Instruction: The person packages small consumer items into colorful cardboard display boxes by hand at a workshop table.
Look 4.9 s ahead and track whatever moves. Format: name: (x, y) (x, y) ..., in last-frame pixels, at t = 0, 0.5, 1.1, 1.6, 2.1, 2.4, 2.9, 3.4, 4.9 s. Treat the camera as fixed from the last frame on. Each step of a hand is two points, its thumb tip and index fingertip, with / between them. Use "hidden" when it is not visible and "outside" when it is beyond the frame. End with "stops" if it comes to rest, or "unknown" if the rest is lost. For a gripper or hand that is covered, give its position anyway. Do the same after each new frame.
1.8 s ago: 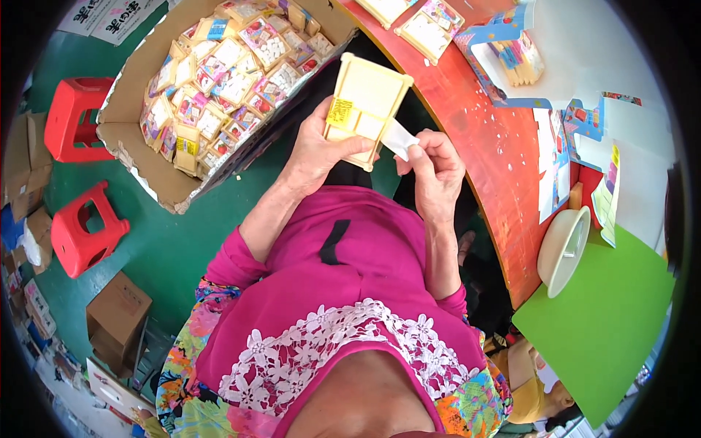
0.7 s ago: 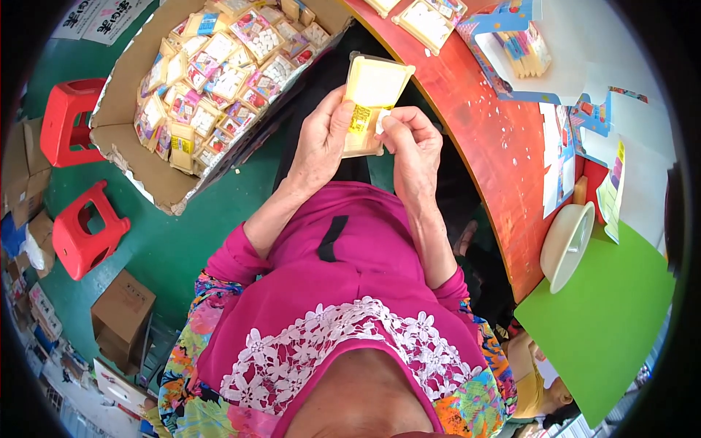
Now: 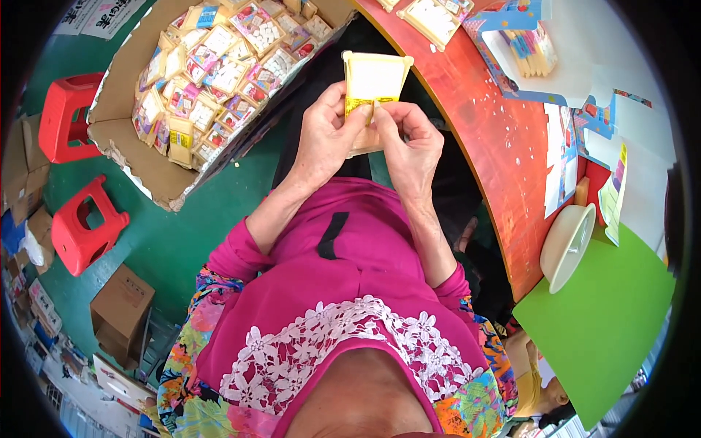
cream candy pack with yellow label: (373, 96) (369, 93) (362, 122) (360, 5) outside outside outside (339, 39) hidden
cream candy pack with fruit picture: (389, 3) (389, 3) (389, 3) (389, 3) (389, 3) outside (376, 7) hidden hidden
cream candy pack with pink label: (437, 18) (437, 18) (437, 18) (437, 18) (437, 18) (437, 18) (442, 10) (439, 15) (295, 42)
left hand: (367, 107)/(366, 85) (361, 99)/(361, 85) (356, 120)/(358, 105) (382, 61)/(343, 4) outside outside outside (326, 26)/(323, 18) (271, 27)/(273, 20)
right hand: (382, 114)/(379, 113) (374, 118)/(377, 109) (364, 137)/(365, 129) (401, 46)/(409, 18) (416, 36)/(442, 15) (392, 22)/(429, 1) (405, 27)/(436, 14) (431, 41)/(458, 23) outside

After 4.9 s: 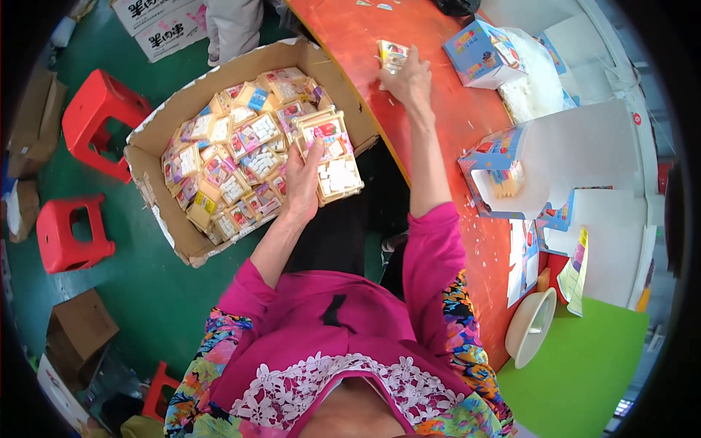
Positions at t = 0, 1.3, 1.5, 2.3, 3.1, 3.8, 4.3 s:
cream candy pack with yellow label: (394, 59) (207, 202) (222, 185) hidden hidden hidden hidden
cream candy pack with pink label: hidden (249, 145) (265, 142) (412, 182) hidden hidden hidden
stack of cream candy packs: (325, 153) (217, 196) (227, 187) (392, 173) (493, 248) (551, 165) (513, 148)
left hand: (318, 140)/(317, 131) (201, 193)/(204, 184) (219, 175)/(218, 167) (392, 187)/(400, 164) (478, 276)/(492, 232) (546, 200)/(551, 166) (535, 154)/(520, 151)
right hand: (380, 72)/(417, 51) (265, 156)/(249, 130) (273, 153)/(272, 128) (401, 205)/(437, 177) (468, 279)/(499, 238) (515, 213)/(527, 201) (513, 207)/(522, 202)

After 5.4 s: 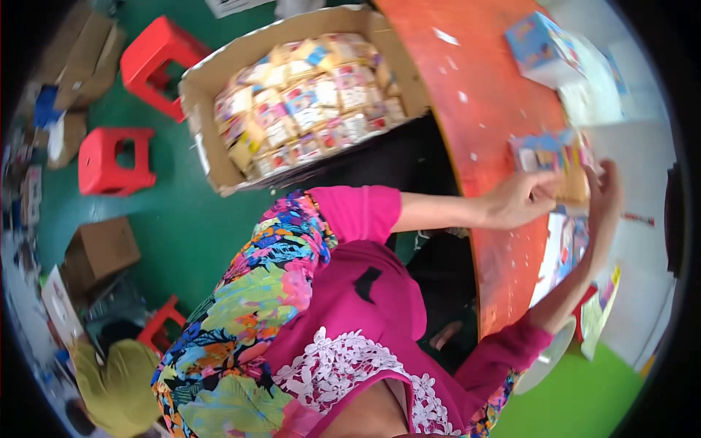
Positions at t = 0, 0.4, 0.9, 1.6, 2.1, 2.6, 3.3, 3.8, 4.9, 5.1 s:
cream candy pack with yellow label: (248, 148) (253, 148) (258, 147) (293, 110) (300, 119) (312, 112) hidden hidden hidden hidden
cream candy pack with pink label: hidden (345, 131) (345, 131) (347, 133) (334, 128) (326, 132) (318, 124) (354, 116) (385, 138) (382, 144)
left hand: (551, 201)/(557, 180) (272, 137)/(271, 120) (255, 161)/(251, 139) (276, 104)/(287, 96) (285, 112)/(289, 103) (316, 147)/(320, 148) (305, 100)/(332, 110) (345, 120)/(351, 112) (388, 163)/(382, 132) (377, 159)/(378, 135)
right hand: (589, 168)/(598, 163) (367, 127)/(362, 113) (353, 133)/(344, 118) (352, 130)/(345, 116) (344, 137)/(329, 114) (342, 137)/(336, 126) (348, 128)/(340, 119) (394, 134)/(387, 121) (404, 155)/(408, 144) (414, 159)/(417, 146)

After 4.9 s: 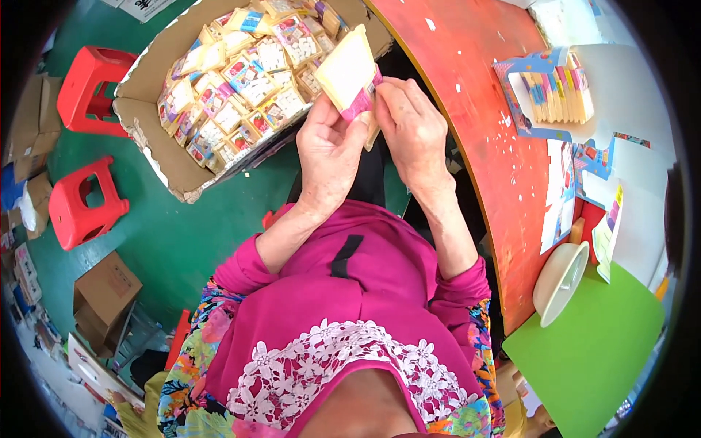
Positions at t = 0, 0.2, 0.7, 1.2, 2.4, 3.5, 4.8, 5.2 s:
cream candy pack with pink label: (354, 85) (350, 92) (362, 98) (368, 110) (355, 112) (320, 68) (317, 30) (257, 41)
stack of cream candy packs: hidden hidden hidden hidden hidden hidden (256, 51) (238, 72)
left hand: (363, 114)/(348, 79) (349, 111)/(343, 84) (367, 122)/(359, 91) (363, 122)/(361, 97) (359, 108)/(371, 104) (290, 65)/(301, 68) (237, 42)/(252, 34) (221, 48)/(230, 42)
right hand: (380, 99)/(382, 86) (393, 102)/(394, 86) (386, 124)/(391, 107) (421, 112)/(420, 107) (381, 146)/(384, 132) (337, 65)/(339, 71) (330, 18)/(322, 27) (270, 32)/(271, 40)

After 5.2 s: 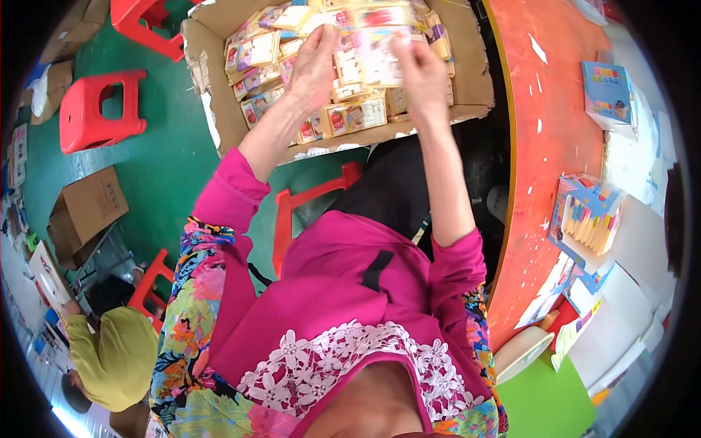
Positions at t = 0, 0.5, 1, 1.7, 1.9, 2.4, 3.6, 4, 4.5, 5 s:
cream candy pack with pink label: (381, 42) (269, 54) (278, 62) (319, 78) (324, 77) hidden hidden hidden hidden hidden
stack of cream candy packs: (344, 60) (263, 53) (273, 61) (317, 77) (322, 76) (268, 69) (339, 85) (340, 97) (340, 87) (396, 86)
cream candy pack with yellow label: (357, 115) (343, 122) (359, 104) (411, 65) (384, 69) hidden hidden hidden hidden hidden
cream candy pack with purple label: hidden hidden hidden hidden hidden (347, 119) (396, 58) (341, 97) (340, 87) hidden
left hand: (342, 27)/(349, 24) (253, 42)/(255, 34) (255, 54)/(260, 42) (297, 62)/(306, 50) (300, 62)/(312, 51) (243, 62)/(260, 53) (323, 68)/(330, 60) (324, 72)/(331, 68) (315, 63)/(329, 61) (378, 70)/(374, 54)
right hand: (401, 42)/(393, 48) (363, 122)/(354, 105) (368, 106)/(364, 91) (416, 57)/(387, 49) (395, 49)/(388, 46) (351, 105)/(345, 95) (407, 58)/(400, 53) (360, 81)/(352, 84) (413, 85)/(425, 82) (435, 83)/(435, 78)

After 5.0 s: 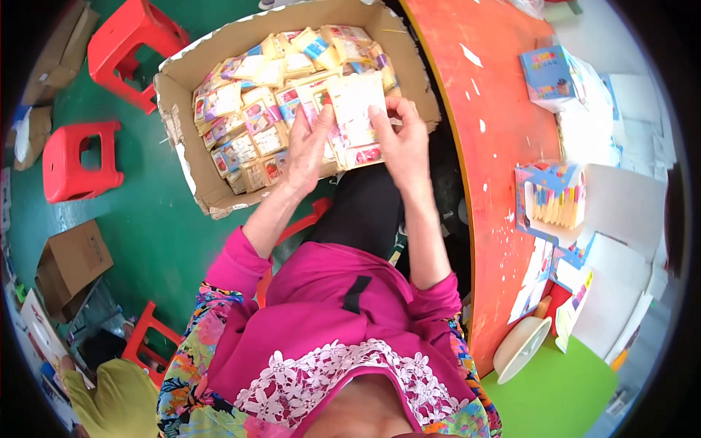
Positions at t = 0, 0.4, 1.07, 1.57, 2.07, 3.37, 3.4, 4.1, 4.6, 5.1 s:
stack of cream candy packs: (345, 118) (490, 187) (515, 274) (571, 221) (571, 195) (566, 199) (566, 199) (561, 184) (567, 184) (564, 192)
left hand: (328, 106)/(324, 93) (490, 233)/(486, 176) (492, 280)/(515, 253) (549, 243)/(572, 207) (567, 217)/(562, 180) (567, 225)/(565, 179) (567, 224)/(566, 178) (563, 209)/(552, 172) (562, 210)/(552, 172) (551, 216)/(555, 186)
right hand: (378, 110)/(378, 105) (486, 222)/(520, 198) (537, 313)/(539, 254) (560, 250)/(574, 242) (549, 237)/(555, 236) (570, 136)/(560, 149) (569, 136)/(560, 148) (578, 196)/(577, 197) (566, 196)/(589, 191) (551, 190)/(588, 184)

